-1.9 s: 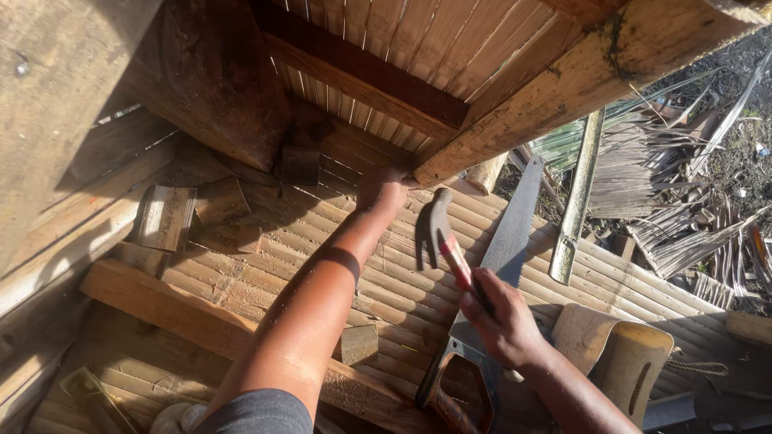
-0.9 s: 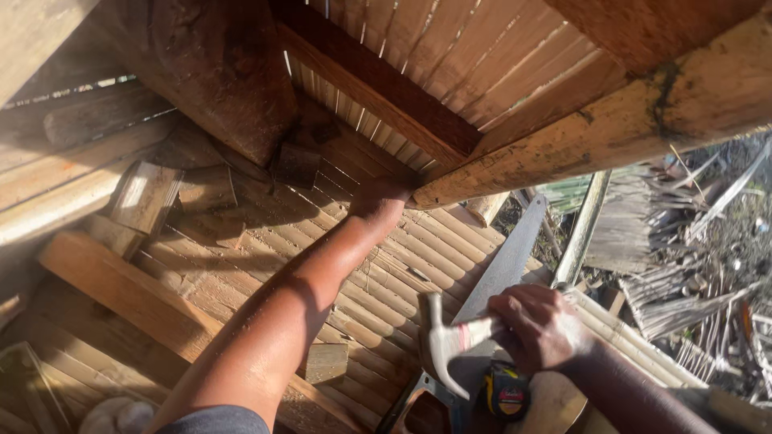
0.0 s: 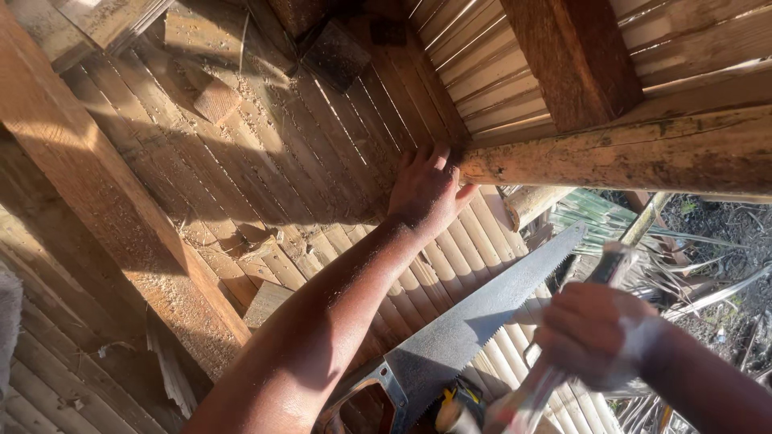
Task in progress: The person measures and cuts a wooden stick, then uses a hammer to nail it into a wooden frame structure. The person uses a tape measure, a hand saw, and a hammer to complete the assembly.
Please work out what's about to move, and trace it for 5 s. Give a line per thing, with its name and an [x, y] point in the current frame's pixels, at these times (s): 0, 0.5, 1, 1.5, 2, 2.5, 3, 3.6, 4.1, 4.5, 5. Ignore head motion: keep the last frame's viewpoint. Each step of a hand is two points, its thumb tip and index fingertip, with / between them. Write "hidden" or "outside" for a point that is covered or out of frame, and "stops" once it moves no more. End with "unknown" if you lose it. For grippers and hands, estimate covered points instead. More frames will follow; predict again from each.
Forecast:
claw hammer with red handle: [537, 386] [605, 369] [532, 289] [521, 234] [530, 322] [557, 311] [559, 358] [524, 318] outside outside outside
left hand: [474, 187]/[452, 168] [477, 188]/[460, 163] [478, 190]/[458, 167] [473, 188]/[458, 165] [470, 190]/[457, 175] [473, 194]/[457, 180] [472, 192]/[458, 177] [481, 189]/[462, 180] outside outside [518, 268]/[523, 251]
right hand: [544, 312]/[558, 313] [551, 320]/[552, 294] [543, 294]/[545, 282] [525, 284]/[530, 276] [531, 292]/[536, 289] [538, 293]/[546, 289] [531, 285]/[538, 278] [544, 336]/[547, 333] outside outside outside

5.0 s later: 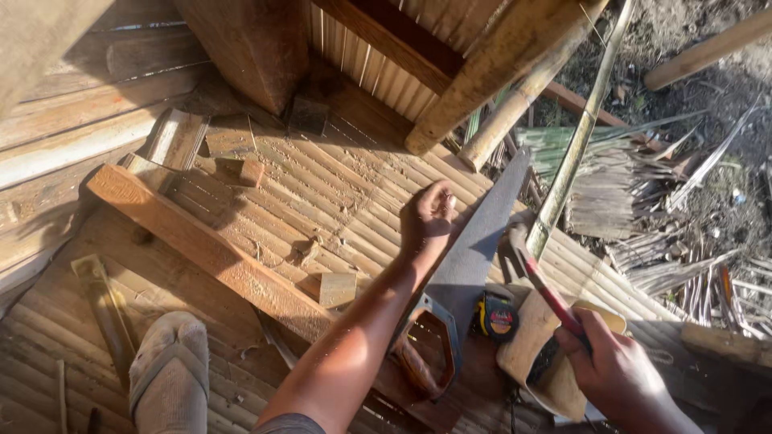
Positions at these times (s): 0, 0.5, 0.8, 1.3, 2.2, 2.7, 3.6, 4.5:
claw hammer with red handle: [552, 298] [435, 246] [428, 226] [402, 193] [426, 188] [399, 259] [447, 278] [487, 202]
left hand: [455, 199]/[453, 187] [397, 145]/[398, 141] [407, 147]/[404, 144] [409, 147]/[405, 145] [395, 168]/[400, 145] [391, 161]/[397, 138] [386, 169]/[394, 151] [392, 177]/[398, 156]
right hand: [560, 338]/[574, 317] [457, 260]/[469, 247] [449, 240]/[462, 228] [421, 221]/[445, 221] [443, 228]/[464, 227] [431, 243]/[451, 235] [449, 237]/[452, 228] [475, 234]/[462, 242]

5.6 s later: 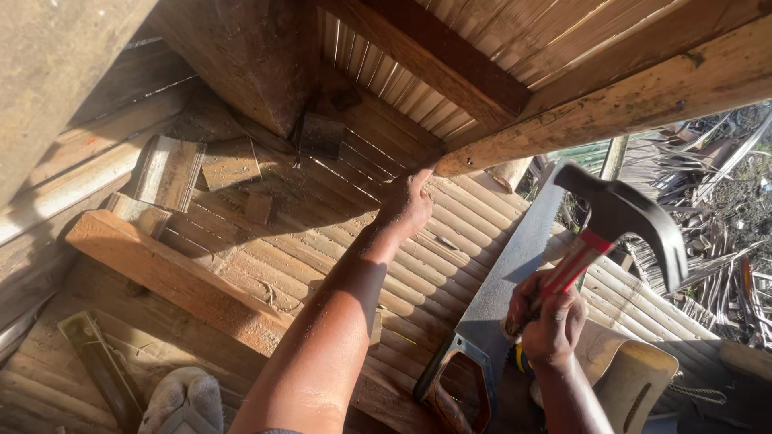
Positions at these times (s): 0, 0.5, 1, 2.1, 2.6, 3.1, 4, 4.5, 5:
claw hammer with red handle: [577, 259] [501, 221] [435, 338] [515, 217] [437, 336] [522, 256] [509, 225] [445, 352] [499, 222]
left hand: [420, 193]/[430, 169] [419, 195]/[430, 167] [403, 189]/[414, 190] [402, 189]/[417, 181] [400, 189]/[407, 190] [397, 189]/[413, 180] [394, 195]/[404, 187] [392, 193]/[410, 180] [392, 197]/[415, 175]
right hand: [552, 276]/[517, 276] [520, 259]/[504, 276] [479, 319]/[498, 313] [540, 259]/[529, 281] [477, 323]/[499, 319] [533, 297]/[515, 292] [510, 280]/[530, 277] [494, 314]/[506, 304] [516, 272]/[525, 269]

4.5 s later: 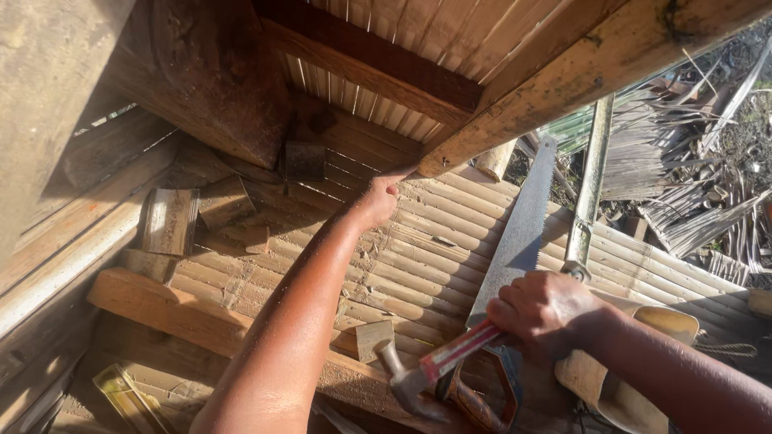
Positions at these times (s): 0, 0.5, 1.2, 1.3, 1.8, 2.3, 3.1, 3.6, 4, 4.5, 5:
claw hammer with red handle: [456, 351] [490, 214] [488, 300] [487, 262] [470, 309] [472, 277] [532, 229] [497, 210] [456, 299] [461, 279] [489, 216]
right hand: [497, 306]/[508, 295] [515, 261]/[523, 256] [512, 270]/[520, 259] [513, 261]/[521, 256] [497, 262]/[513, 255] [508, 292]/[510, 287] [536, 240]/[533, 250] [509, 258]/[518, 249] [495, 279]/[507, 270] [494, 278]/[509, 272] [517, 239]/[531, 236]

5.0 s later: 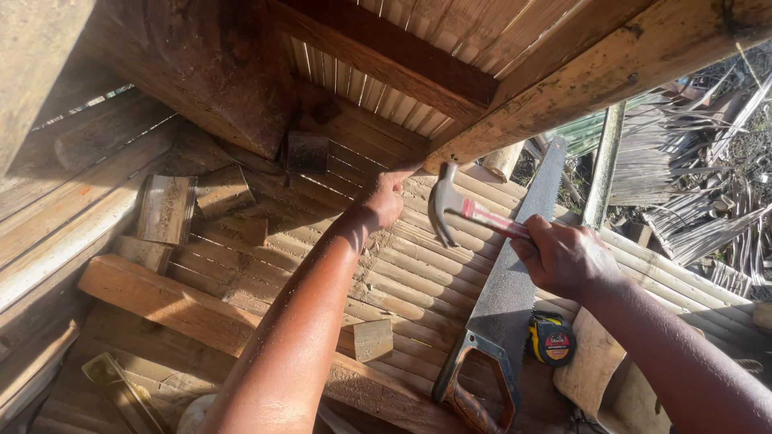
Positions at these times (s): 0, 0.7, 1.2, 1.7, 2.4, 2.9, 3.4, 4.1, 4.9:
claw hammer with red handle: [490, 218] [475, 221] [463, 283] [469, 256] [450, 299] [461, 390] [462, 300] outside outside
yellow and black tape measure: [551, 340] [551, 340] [551, 340] [551, 340] [551, 340] [551, 340] [551, 340] [551, 340] outside
left hand: [393, 201]/[417, 170] [390, 199]/[416, 166] [390, 197]/[409, 172] [392, 198]/[410, 171] [395, 202]/[410, 174] [393, 189]/[398, 191] [399, 181]/[398, 188] [457, 168]/[441, 152] [618, 359]/[627, 323]
right hand: [518, 243]/[533, 241] [505, 241]/[518, 234] [499, 259]/[522, 252] [501, 261]/[523, 259] [483, 307]/[500, 293] [479, 377]/[486, 366] [497, 282]/[519, 281] outside outside

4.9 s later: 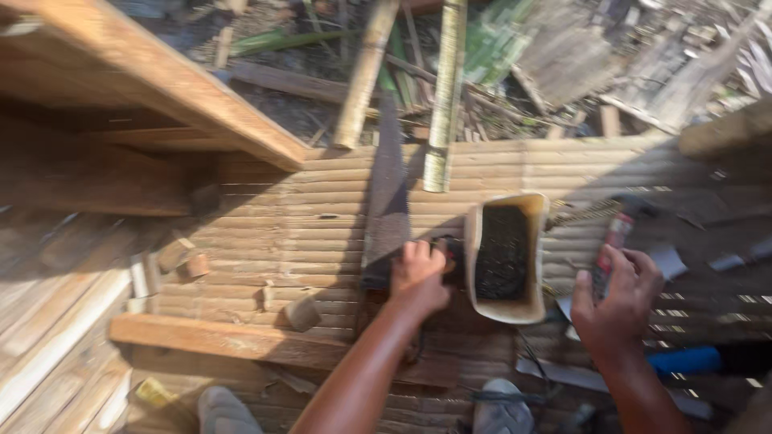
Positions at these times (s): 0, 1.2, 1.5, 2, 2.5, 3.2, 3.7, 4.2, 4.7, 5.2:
claw hammer with red handle: [609, 250] [504, 328] stops
yellow and black tape measure: [442, 256] [246, 311] [198, 247] [97, 171] [74, 143] [5, 178] [31, 155] outside outside outside
left hand: [438, 272]/[434, 239] [245, 278]/[241, 241] outside/[3, 126] outside outside outside outside outside outside outside
right hand: [580, 277]/[603, 249] [267, 368]/[224, 223] [303, 261]/[257, 139] [268, 191]/[218, 63] [170, 200]/[108, 81] [139, 215]/[52, 84] [116, 210]/[17, 80] [150, 168]/[49, 36] [159, 158]/[55, 26] [154, 165]/[51, 27]

